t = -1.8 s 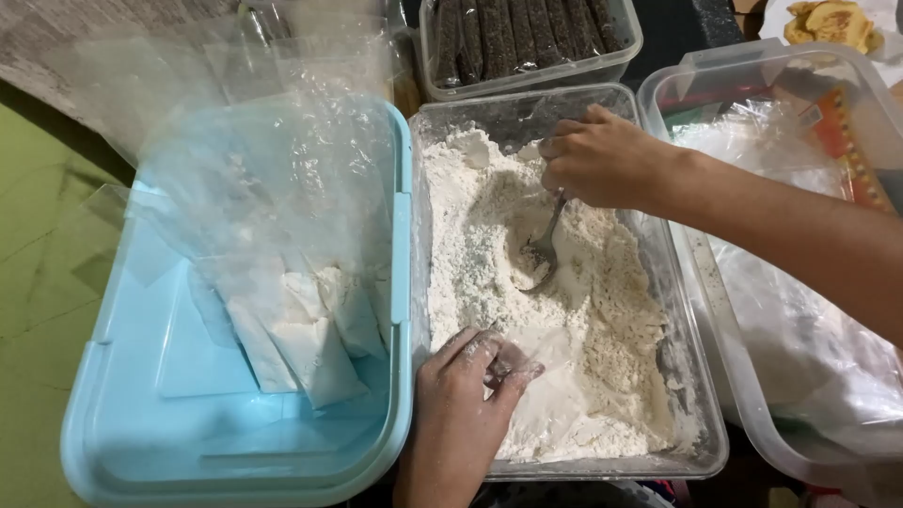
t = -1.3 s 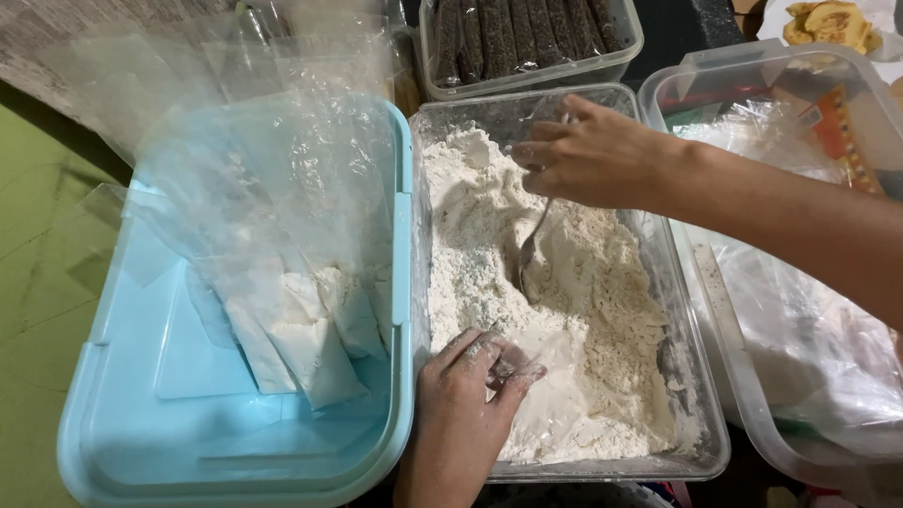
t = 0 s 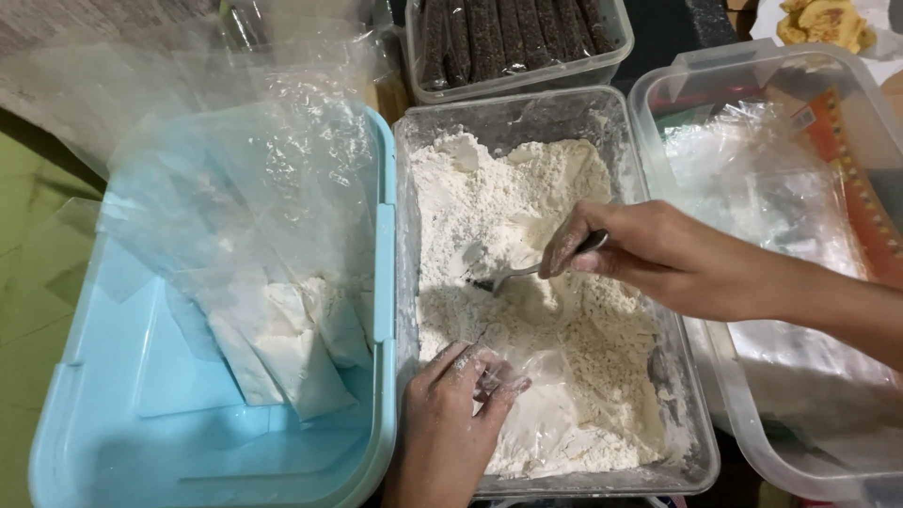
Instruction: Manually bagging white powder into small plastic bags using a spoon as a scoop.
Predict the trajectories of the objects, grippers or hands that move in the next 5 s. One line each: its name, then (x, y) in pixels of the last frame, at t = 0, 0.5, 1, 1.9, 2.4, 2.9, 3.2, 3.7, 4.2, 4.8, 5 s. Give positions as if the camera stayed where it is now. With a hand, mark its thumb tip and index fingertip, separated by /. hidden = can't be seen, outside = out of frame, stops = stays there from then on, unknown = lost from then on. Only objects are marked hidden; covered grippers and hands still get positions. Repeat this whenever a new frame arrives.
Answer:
metal spoon: (533, 270) (586, 219) (594, 232) (647, 237) (639, 258) (636, 229) (587, 190) (583, 241) (590, 209) (630, 230) (640, 243)
small clear plastic bag: (525, 398) (524, 395) (524, 390) (528, 389) stops
left hand: (520, 373)/(501, 371) (526, 376)/(507, 372) (523, 375)/(506, 383) (523, 377)/(502, 374) (519, 375)/(513, 362) (509, 385)/(504, 343) (513, 375)/(499, 337) (524, 378)/(502, 340) (527, 376)/(504, 337) (525, 375)/(502, 349) (525, 376)/(489, 341)
right hand: (576, 263)/(553, 270) (650, 180)/(623, 186) (669, 145)/(652, 168) (796, 100)/(762, 129) (795, 168)/(745, 193) (787, 287)/(809, 221) (663, 174)/(629, 178) (629, 197)/(596, 211) (685, 127)/(654, 147) (751, 103)/(733, 142) (797, 111)/(753, 161)

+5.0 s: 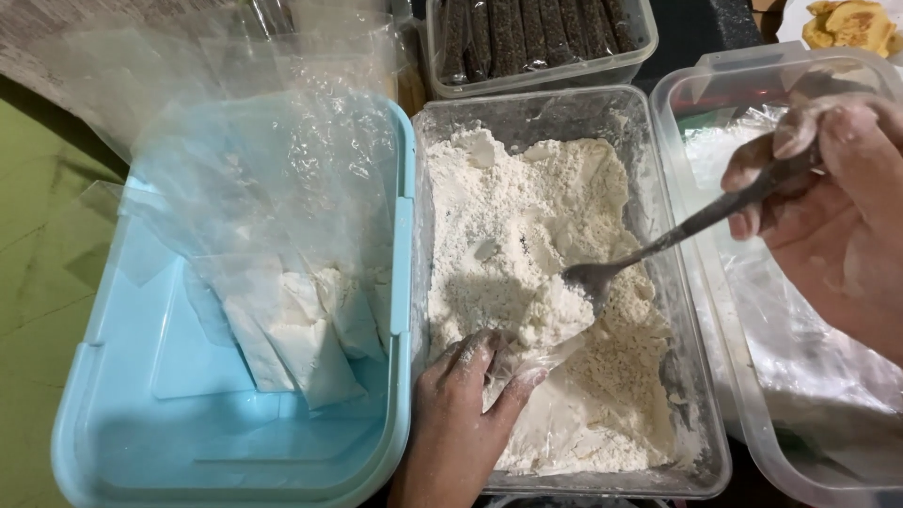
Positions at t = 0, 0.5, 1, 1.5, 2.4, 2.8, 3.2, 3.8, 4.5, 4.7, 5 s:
metal spoon: (660, 244) (615, 347) (639, 181) (604, 246) (622, 209) (648, 227) (662, 243) (642, 290) (650, 313) (669, 208) (606, 241)
left hand: (536, 373)/(501, 337) (537, 377)/(505, 334) (534, 373)/(512, 338) (531, 366)/(517, 331) (533, 369)/(521, 329) (535, 372)/(512, 343) (527, 379)/(516, 330) (527, 382)/(501, 332) (527, 371)/(521, 335) (514, 377)/(516, 329) (511, 368)/(513, 324)
right hand: (831, 114)/(782, 164) (837, 379)/(728, 374) (743, 138)/(710, 150) (658, 200)/(624, 214) (721, 114)/(697, 128) (771, 99)/(740, 134) (818, 107)/(772, 171) (805, 226)/(720, 244) (838, 340)/(846, 346) (784, 203)/(783, 232) (662, 205)/(648, 199)

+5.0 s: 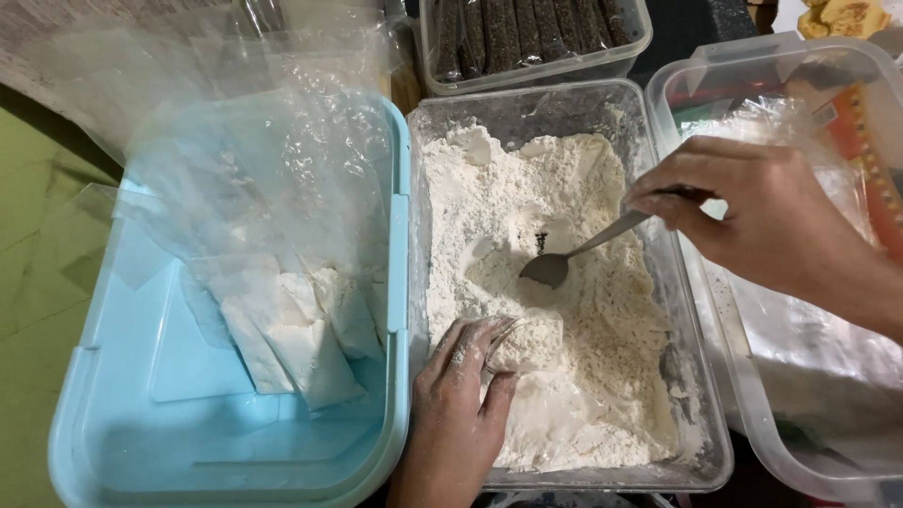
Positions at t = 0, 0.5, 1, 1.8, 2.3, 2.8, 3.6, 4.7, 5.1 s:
metal spoon: (600, 238) (599, 254) (605, 256) (625, 271) (625, 271) (612, 258) (534, 168) (656, 160) (655, 174)
small clear plastic bag: (538, 378) (539, 379) (538, 378) (521, 351) (525, 347) (533, 345) (544, 353) stops
left hand: (508, 368)/(508, 323) (511, 370)/(517, 327) (512, 369)/(517, 328) (533, 365)/(504, 316) (505, 374)/(513, 333) (517, 361)/(511, 328) (518, 368)/(509, 351) (514, 364)/(507, 343) (517, 363)/(508, 334)
right hand: (655, 201)/(641, 195) (641, 250)/(634, 231) (668, 230)/(647, 224) (566, 319)/(530, 319) (556, 333)/(542, 308) (644, 266)/(643, 223) (590, 162)/(592, 167) (793, 15)/(763, 49) (822, 100)/(763, 132)

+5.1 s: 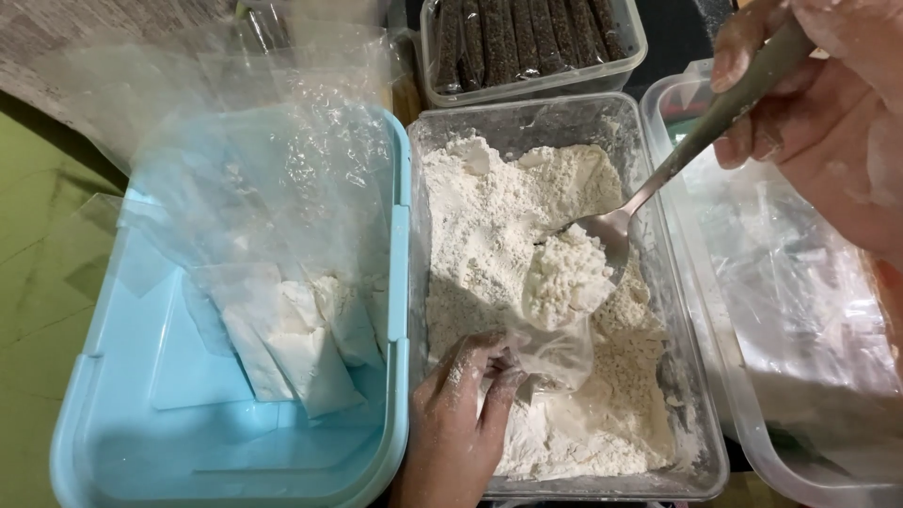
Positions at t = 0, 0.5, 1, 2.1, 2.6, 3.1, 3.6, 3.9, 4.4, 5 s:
metal spoon: (656, 182) (651, 229) (655, 232) (589, 236) (634, 180) (667, 177) (641, 227) (617, 280) (587, 148) (587, 233)
right hand: (820, 110)/(762, 141) (804, 88)/(717, 182) (740, 255)/(758, 265) (629, 199)/(612, 204) (745, 66)/(732, 93) (886, 41)/(788, 27) (793, 89)/(745, 179) (819, 231)/(791, 226) (649, 92)/(624, 99) (626, 186)/(603, 196)

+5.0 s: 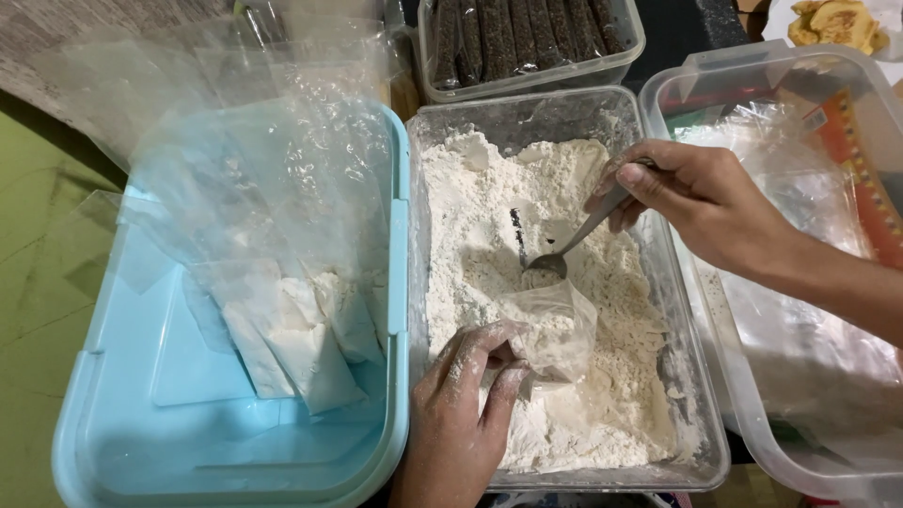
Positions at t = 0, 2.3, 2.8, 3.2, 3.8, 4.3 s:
metal spoon: (586, 229) (663, 242) (602, 210) (604, 252) (564, 219) (564, 219)
right hand: (624, 180)/(602, 191) (772, 237)/(791, 252) (667, 154)/(650, 159) (644, 236)/(629, 223) (585, 311)/(561, 296) (572, 312)/(547, 298)

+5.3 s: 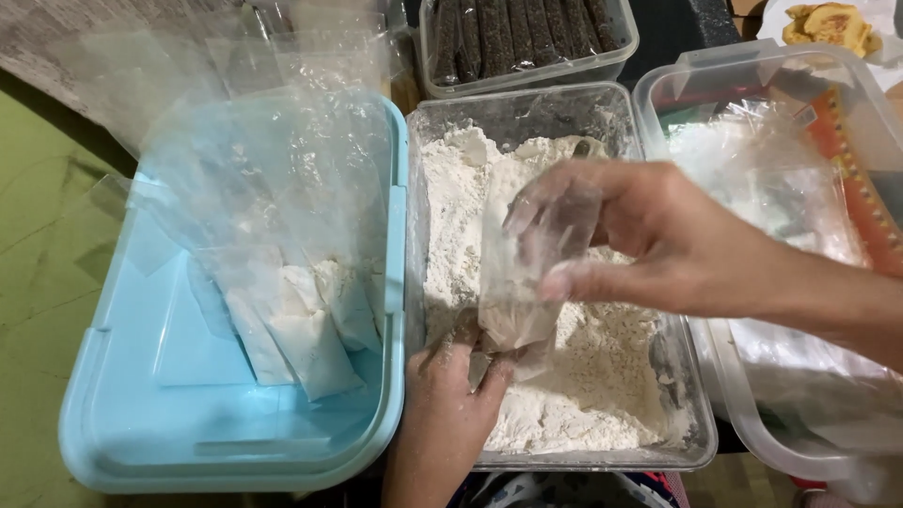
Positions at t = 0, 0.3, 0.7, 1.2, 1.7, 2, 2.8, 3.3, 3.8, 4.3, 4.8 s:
small clear plastic bag: (525, 275) (510, 260) (487, 267) (506, 263) (519, 262) (530, 214) (539, 328) (552, 355) (531, 352) (550, 356) (550, 352)
left hand: (506, 355)/(498, 322) (528, 361)/(498, 318) (526, 345)/(501, 296) (510, 353)/(490, 327) (511, 358)/(484, 361) (531, 345)/(471, 262) (511, 341)/(462, 266) (514, 342)/(509, 346) (515, 373)/(512, 359) (502, 363)/(501, 334) (526, 361)/(505, 361)
right hand: (549, 278)/(521, 246) (528, 241)/(520, 257) (517, 248)/(499, 259) (531, 270)/(517, 274) (519, 234)/(512, 260) (537, 217)/(523, 251) (524, 297)/(532, 325) (540, 313)/(508, 318) (553, 400)/(518, 338) (548, 331)/(549, 308) (565, 286)/(548, 252)

